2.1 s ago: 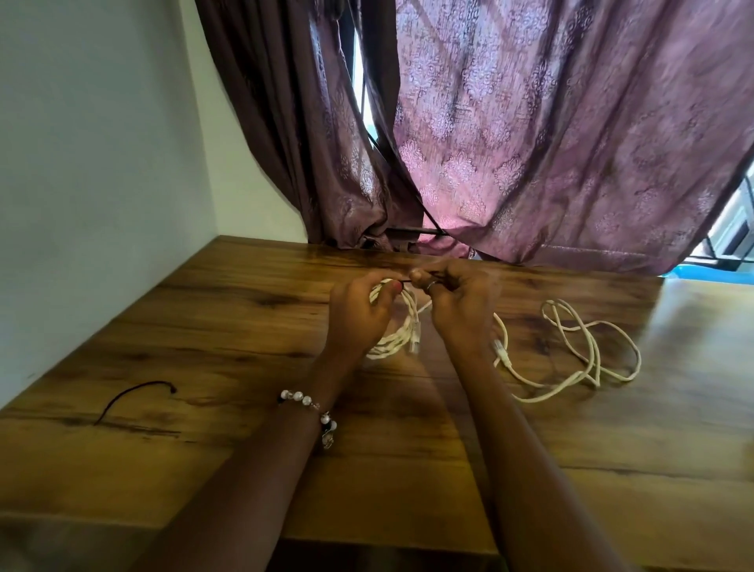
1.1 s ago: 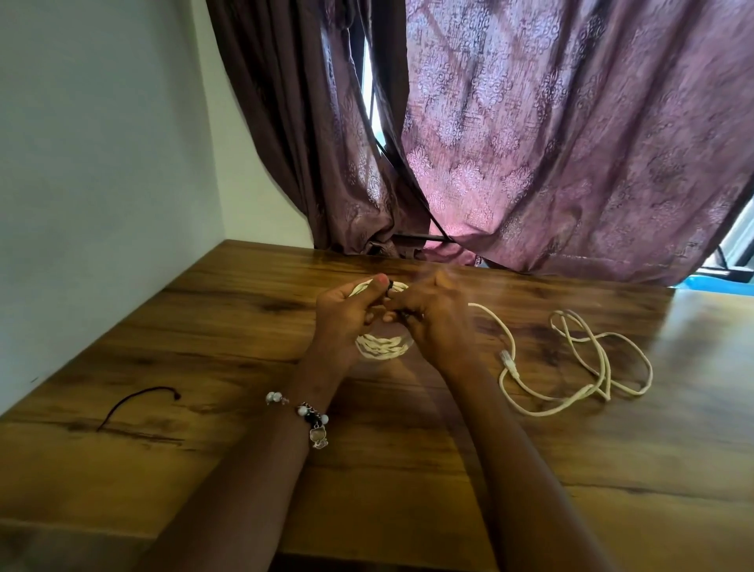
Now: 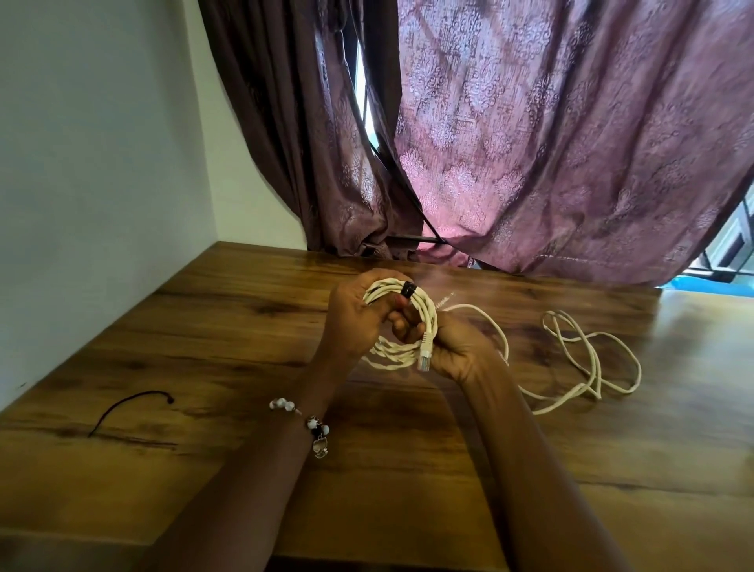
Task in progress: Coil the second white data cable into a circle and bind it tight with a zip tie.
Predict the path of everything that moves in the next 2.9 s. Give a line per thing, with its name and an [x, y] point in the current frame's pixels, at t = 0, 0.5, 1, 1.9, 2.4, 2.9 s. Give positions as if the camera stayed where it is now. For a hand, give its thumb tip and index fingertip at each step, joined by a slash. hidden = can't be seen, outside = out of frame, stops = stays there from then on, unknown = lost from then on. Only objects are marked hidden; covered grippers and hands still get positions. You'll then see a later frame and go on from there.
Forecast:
white twisted data cable coil: [401, 323] [402, 329] [400, 332] [387, 332] stops
black zip tie: [408, 289] [412, 294] [413, 291] [397, 301] stops
left hand: [398, 298]/[406, 280] [412, 303]/[411, 289] [407, 300]/[406, 295] [399, 309]/[401, 288] [394, 306]/[393, 289] [394, 307]/[393, 290]
right hand: [416, 310]/[408, 310] [421, 296]/[413, 289] [430, 299]/[422, 289] [423, 303]/[411, 290] [420, 312]/[406, 306] [407, 303]/[402, 306]

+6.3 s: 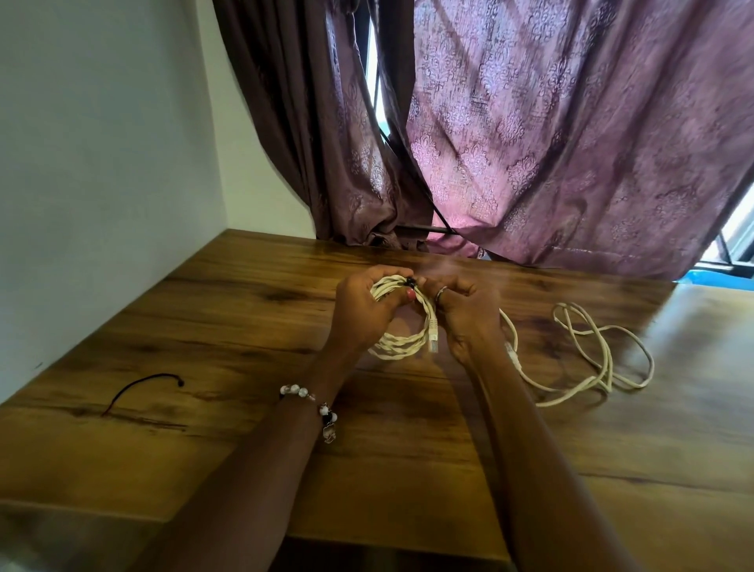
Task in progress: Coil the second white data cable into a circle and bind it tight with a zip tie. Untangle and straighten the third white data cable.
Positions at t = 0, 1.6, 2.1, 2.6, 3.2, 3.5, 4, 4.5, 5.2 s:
white twisted data cable coil: [402, 317] [408, 323] [406, 318] [407, 320] [424, 307] [552, 329] [715, 448] [722, 457] [737, 458]
black zip tie: [410, 283] [414, 287] [417, 282] [413, 284] [421, 274] [549, 289] [711, 426] [729, 430] [732, 430]
smooth white data cable: [587, 355] [587, 355] [587, 355] [587, 355] [587, 355] [587, 355] [587, 355] [587, 355] [492, 331]
left hand: [409, 291]/[408, 274] [417, 297]/[414, 279] [416, 293]/[413, 277] [415, 294]/[413, 276] [403, 277]/[415, 273] [544, 345]/[536, 308] [689, 421]/[671, 397] [610, 373]/[632, 375] [496, 356]/[496, 347]

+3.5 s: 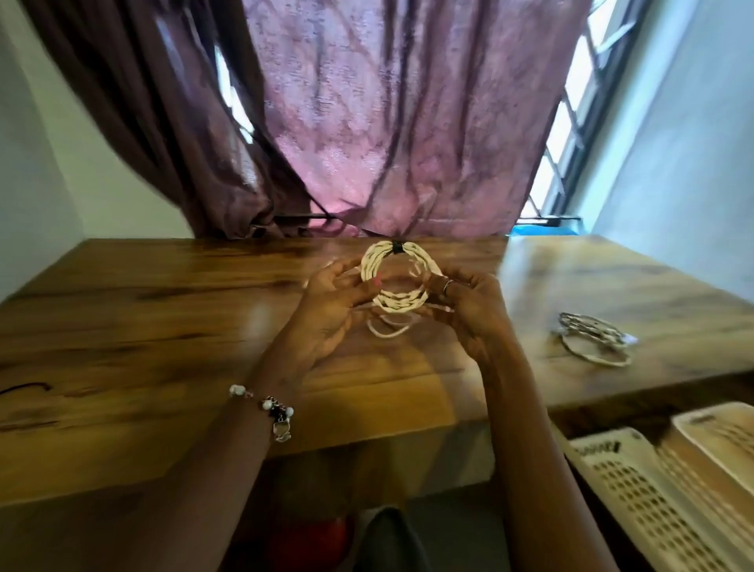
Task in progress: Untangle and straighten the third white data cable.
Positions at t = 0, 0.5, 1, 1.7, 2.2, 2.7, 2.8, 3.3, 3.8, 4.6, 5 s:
white twisted data cable coil: [399, 277] [517, 341] [518, 345] [523, 342] stops
black zip tie: [397, 248] [519, 329] [525, 328] stops
smooth white data cable: [390, 323] [390, 323] [390, 323] [353, 287] [299, 243] [277, 263] [284, 253] [333, 264] [298, 279] [337, 256] [345, 250]
left hand: [379, 285]/[373, 259] [484, 320]/[477, 309] [432, 298]/[442, 295] [353, 302]/[354, 296] [206, 242]/[229, 241] [261, 238]/[269, 244] [257, 241]/[260, 244] [249, 241]/[257, 241] [229, 262]/[239, 266] [232, 230]/[251, 215] [267, 256]/[284, 271]
right hand: [425, 280]/[421, 277] [543, 337]/[546, 348] [569, 325]/[570, 330] [364, 275]/[365, 279] [406, 260]/[421, 247] [302, 246]/[291, 242] [330, 234]/[319, 237] [289, 272]/[275, 268] [320, 243]/[322, 269] [293, 297]/[296, 287] [278, 273]/[284, 265]

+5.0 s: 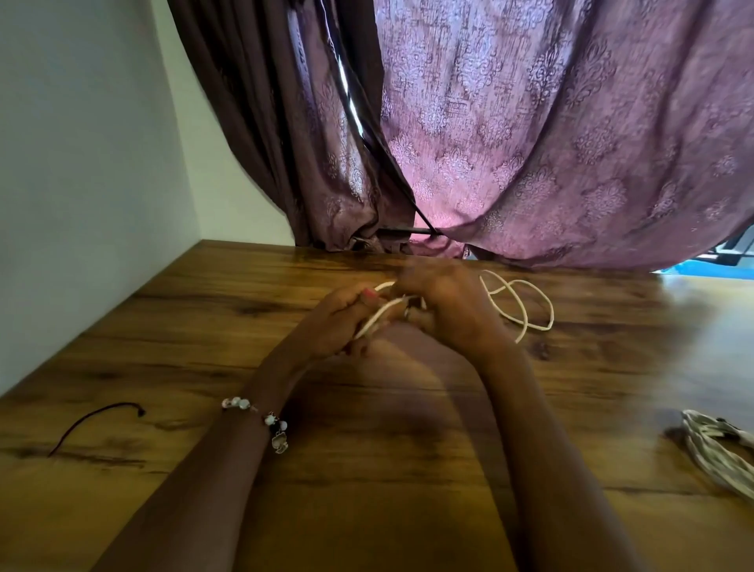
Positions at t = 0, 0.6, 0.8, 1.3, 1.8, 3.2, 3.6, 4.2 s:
smooth white data cable: [490, 302] [404, 291] [401, 298] [406, 259] [389, 306] [383, 329] [388, 324] [357, 293]
left hand: [372, 286]/[388, 304] [318, 251]/[347, 255] [306, 248]/[333, 245] [276, 237]/[295, 229] [336, 268]/[338, 254] [363, 274]/[370, 322] [364, 269]/[383, 310] [284, 259]/[287, 274]
right hand: [385, 310]/[391, 300] [418, 305]/[420, 263] [417, 310]/[426, 290] [443, 286]/[426, 254] [382, 341]/[380, 334] [379, 330]/[375, 302] [399, 308]/[391, 307] [440, 298]/[438, 295]

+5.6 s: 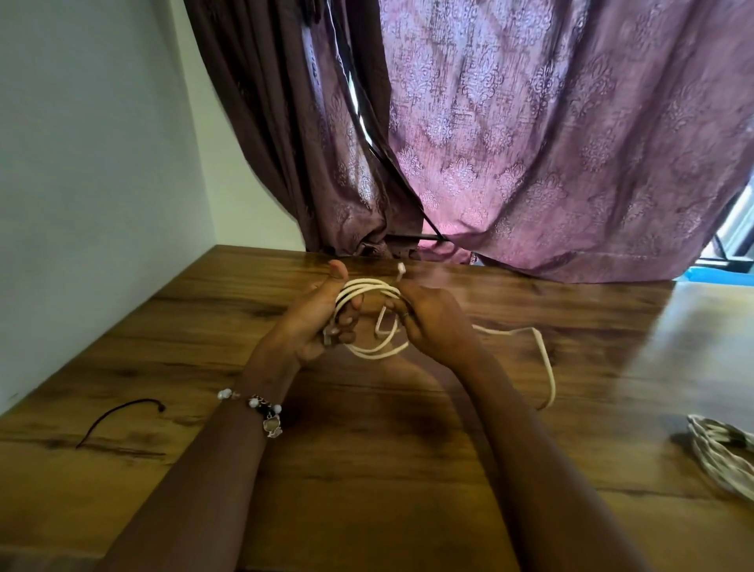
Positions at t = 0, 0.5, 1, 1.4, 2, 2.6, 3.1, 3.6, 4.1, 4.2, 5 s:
smooth white data cable: [372, 318] [384, 312] [372, 328] [367, 319] [372, 326] [370, 326] [376, 310] [337, 306] [386, 326] [404, 332] [374, 325]
left hand: [338, 255]/[359, 304] [353, 264]/[378, 292] [348, 263]/[338, 297] [337, 255]/[343, 292] [368, 288]/[382, 306] [345, 264]/[341, 294] [327, 253]/[337, 283] [317, 252]/[324, 255] [378, 278]/[398, 312] [388, 282]/[399, 323] [361, 281]/[358, 306]
right hand: [389, 296]/[391, 297] [416, 276]/[420, 283] [419, 303]/[411, 302] [373, 301]/[377, 288] [401, 305]/[401, 305] [400, 319]/[405, 334] [449, 329]/[438, 310] [391, 307]/[377, 302] [429, 290]/[425, 282] [441, 299]/[436, 291] [377, 318]/[370, 295]

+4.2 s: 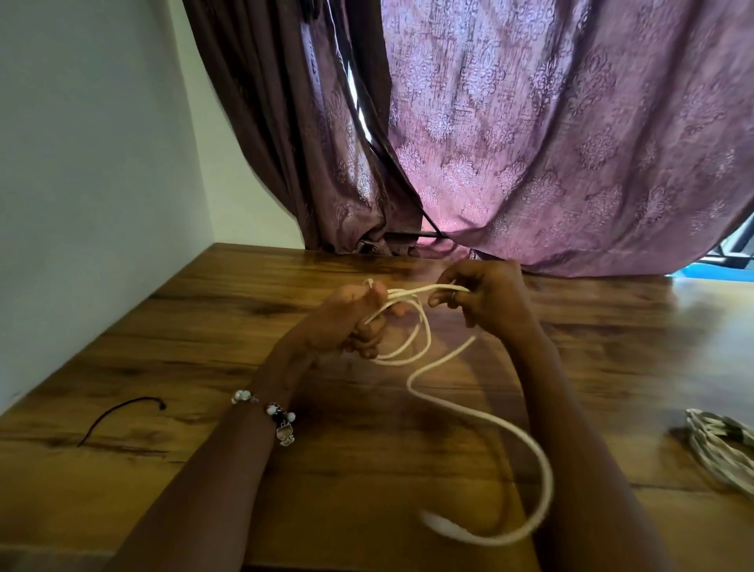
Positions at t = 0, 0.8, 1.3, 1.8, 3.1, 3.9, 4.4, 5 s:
smooth white data cable: [404, 328] [375, 321] [380, 333] [377, 318] [387, 311] [353, 288] [368, 306] [372, 330]
left hand: [388, 279]/[400, 320] [361, 278]/[359, 302] [363, 278]/[383, 308] [347, 265]/[342, 287] [359, 260]/[358, 292] [311, 257]/[349, 269] [311, 247]/[351, 284] [326, 249]/[362, 304]
right hand: [441, 296]/[436, 288] [378, 314]/[370, 291] [409, 315]/[378, 287] [375, 331]/[375, 282] [406, 268]/[402, 275] [380, 301]/[376, 299] [388, 277]/[404, 280] [366, 297]/[371, 290]

